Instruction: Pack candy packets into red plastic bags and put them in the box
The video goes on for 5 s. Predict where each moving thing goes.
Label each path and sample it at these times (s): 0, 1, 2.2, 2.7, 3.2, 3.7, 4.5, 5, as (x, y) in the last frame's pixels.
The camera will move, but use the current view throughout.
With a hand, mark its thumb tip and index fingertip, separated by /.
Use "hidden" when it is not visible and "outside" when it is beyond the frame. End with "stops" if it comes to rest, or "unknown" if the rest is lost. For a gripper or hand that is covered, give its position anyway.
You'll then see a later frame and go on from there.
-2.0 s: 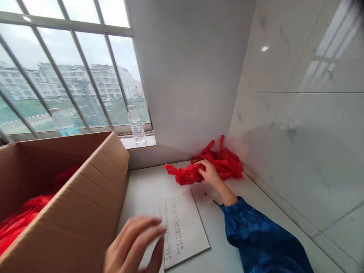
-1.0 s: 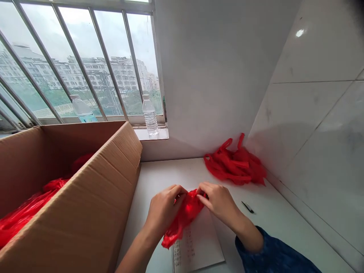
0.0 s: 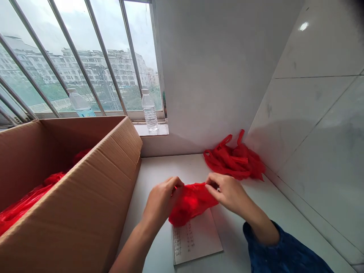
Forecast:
red plastic bag: (191, 202) (203, 200) (202, 217) (206, 222) (210, 214) (207, 216) stops
red and white candy packet: hidden hidden hidden hidden (213, 202) (208, 191) (203, 179) (203, 189)
left hand: (179, 188)/(181, 192) (178, 186)/(183, 171) (183, 191)/(187, 193) (192, 206)/(197, 204) (196, 210)/(200, 211) (196, 191)/(188, 204) (198, 196)/(195, 204) (197, 188)/(187, 202)
right hand: (208, 186)/(209, 190) (219, 182)/(220, 170) unknown

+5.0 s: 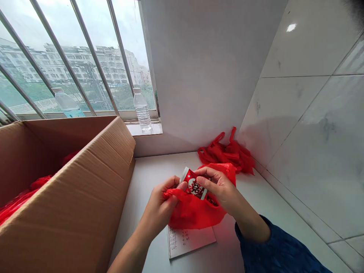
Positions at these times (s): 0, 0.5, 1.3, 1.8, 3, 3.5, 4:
red plastic bag: (198, 208) (200, 207) (201, 200) (210, 212) (218, 213) (212, 215) (211, 222)
large cardboard box: (67, 193) (67, 193) (67, 193) outside outside stops
left hand: (188, 184)/(180, 198) (185, 183)/(182, 200) (181, 203)/(191, 187) (181, 187)/(179, 191) (216, 186)/(214, 171) (203, 175)/(206, 167) (205, 178)/(202, 172)
right hand: (197, 178)/(191, 177) (199, 176)/(195, 180) (227, 177)/(223, 165) (243, 170)/(240, 172) (224, 173)/(218, 163) (220, 183)/(214, 187) (222, 187)/(221, 193)

